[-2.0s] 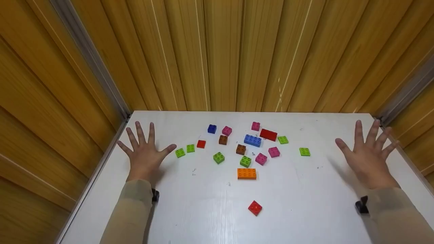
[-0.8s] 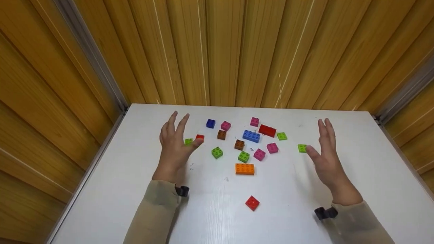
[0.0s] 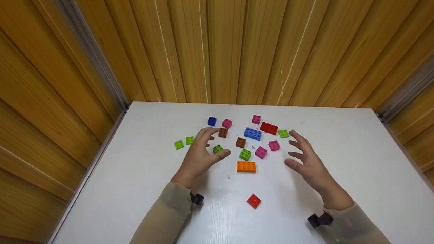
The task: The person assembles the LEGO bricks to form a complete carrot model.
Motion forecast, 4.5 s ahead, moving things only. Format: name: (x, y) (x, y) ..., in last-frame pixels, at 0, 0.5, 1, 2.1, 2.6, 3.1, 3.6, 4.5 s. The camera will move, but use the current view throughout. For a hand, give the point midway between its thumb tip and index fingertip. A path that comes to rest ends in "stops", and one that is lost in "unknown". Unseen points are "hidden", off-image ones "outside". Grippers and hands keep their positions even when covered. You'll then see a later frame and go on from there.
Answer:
small red square brick: (254, 201) (254, 201) (254, 201) (253, 192) (253, 189) stops
long orange brick: (246, 167) (246, 167) (246, 167) (246, 167) (246, 166) (244, 166) (248, 168) (253, 178)
left hand: (229, 142) (237, 150) (240, 159) (243, 169) (244, 168) (242, 168) (244, 170) (249, 181)
right hand: (289, 147) (271, 165) (259, 192) (257, 198) (258, 192) (260, 189) stops

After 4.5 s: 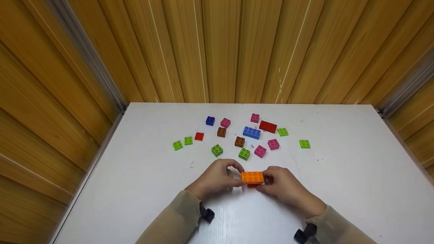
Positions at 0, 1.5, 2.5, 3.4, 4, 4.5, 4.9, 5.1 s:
left hand: (249, 181) (250, 184) (251, 185) (251, 185) (251, 182) (253, 175) (251, 144) (250, 138)

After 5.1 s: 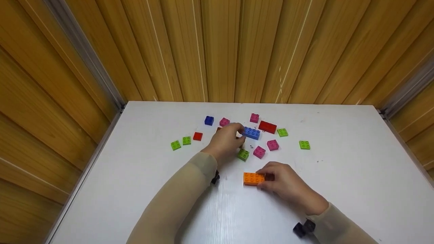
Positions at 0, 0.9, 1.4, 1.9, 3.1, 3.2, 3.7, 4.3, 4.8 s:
long light blue brick: (251, 133) (253, 132) (247, 134) (240, 142) (245, 174) stops
left hand: (250, 138) (254, 133) (250, 136) (244, 145) (246, 177) (247, 177) (251, 178) stops

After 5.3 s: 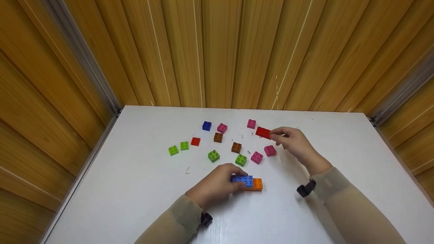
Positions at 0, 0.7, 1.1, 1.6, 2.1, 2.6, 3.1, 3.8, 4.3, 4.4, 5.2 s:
long red brick: (264, 133) (263, 133) (263, 132) (265, 134) (260, 151) (260, 165) (264, 176) (263, 180) stops
right hand: (273, 137) (268, 133) (267, 134) (268, 138) (263, 153) (263, 168) (265, 179) (262, 182) stops

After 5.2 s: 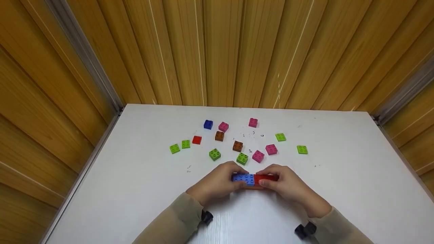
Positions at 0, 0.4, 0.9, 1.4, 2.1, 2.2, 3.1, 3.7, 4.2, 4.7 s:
lime green square brick: (214, 155) (214, 155) (214, 155) (214, 155) (214, 155) (216, 157) (220, 156) (236, 165) (239, 173) (239, 173)
left hand: (251, 183) (252, 183) (252, 182) (234, 160) (217, 161) (218, 160) (225, 158) (241, 168) (243, 175) (246, 173)

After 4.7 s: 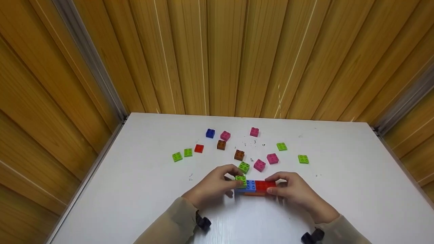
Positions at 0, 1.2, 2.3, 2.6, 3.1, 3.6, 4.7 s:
pink square brick: (273, 159) (273, 159) (273, 159) (273, 159) (273, 162) (276, 162) (276, 179)
right hand: (268, 188) (269, 188) (281, 158) (277, 158) (278, 165) (281, 164) (280, 180)

